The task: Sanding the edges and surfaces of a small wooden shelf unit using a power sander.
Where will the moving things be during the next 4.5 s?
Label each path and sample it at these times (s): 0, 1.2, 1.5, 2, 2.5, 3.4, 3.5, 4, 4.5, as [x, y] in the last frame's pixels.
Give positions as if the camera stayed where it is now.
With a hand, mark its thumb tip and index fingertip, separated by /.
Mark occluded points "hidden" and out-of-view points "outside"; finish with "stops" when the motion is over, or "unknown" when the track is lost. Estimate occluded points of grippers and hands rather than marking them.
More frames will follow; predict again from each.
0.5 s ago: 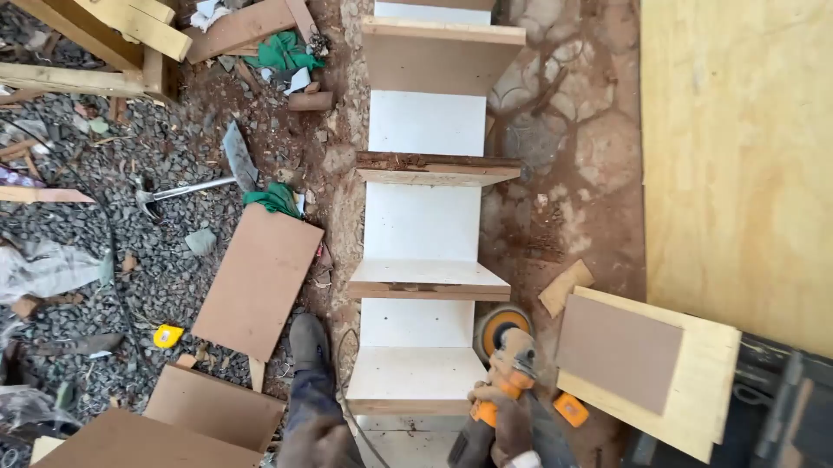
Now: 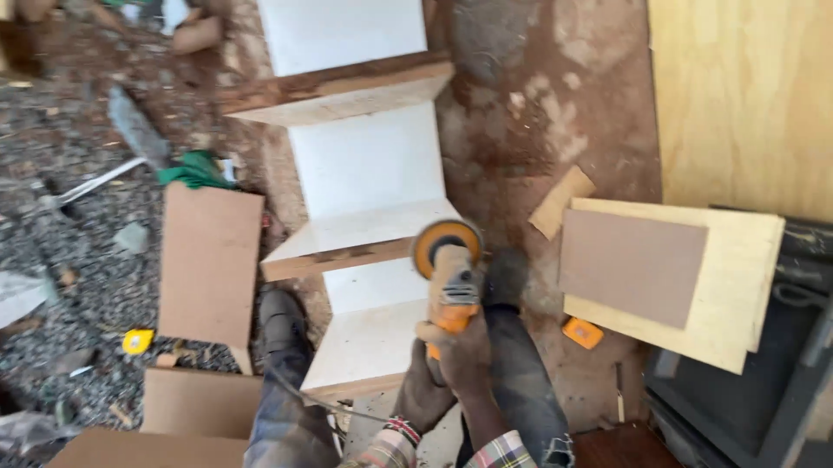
orange and grey power sander: [452, 283] [426, 274] [439, 274] [420, 279] [414, 280] [323, 302] [317, 306] [417, 281] [362, 285]
left hand: [456, 378]/[425, 335] [460, 360]/[425, 319] [465, 360]/[431, 321] [460, 370]/[428, 330] [452, 368]/[422, 332] [390, 382]/[365, 351] [385, 383]/[361, 353] [423, 363]/[399, 337] [399, 375]/[379, 348]
right hand: [419, 330]/[445, 301] [407, 321]/[431, 297] [414, 319]/[438, 297] [397, 328]/[421, 302] [396, 329]/[420, 305] [310, 354]/[336, 325] [302, 357]/[329, 328] [385, 325]/[408, 299] [334, 335]/[363, 309]

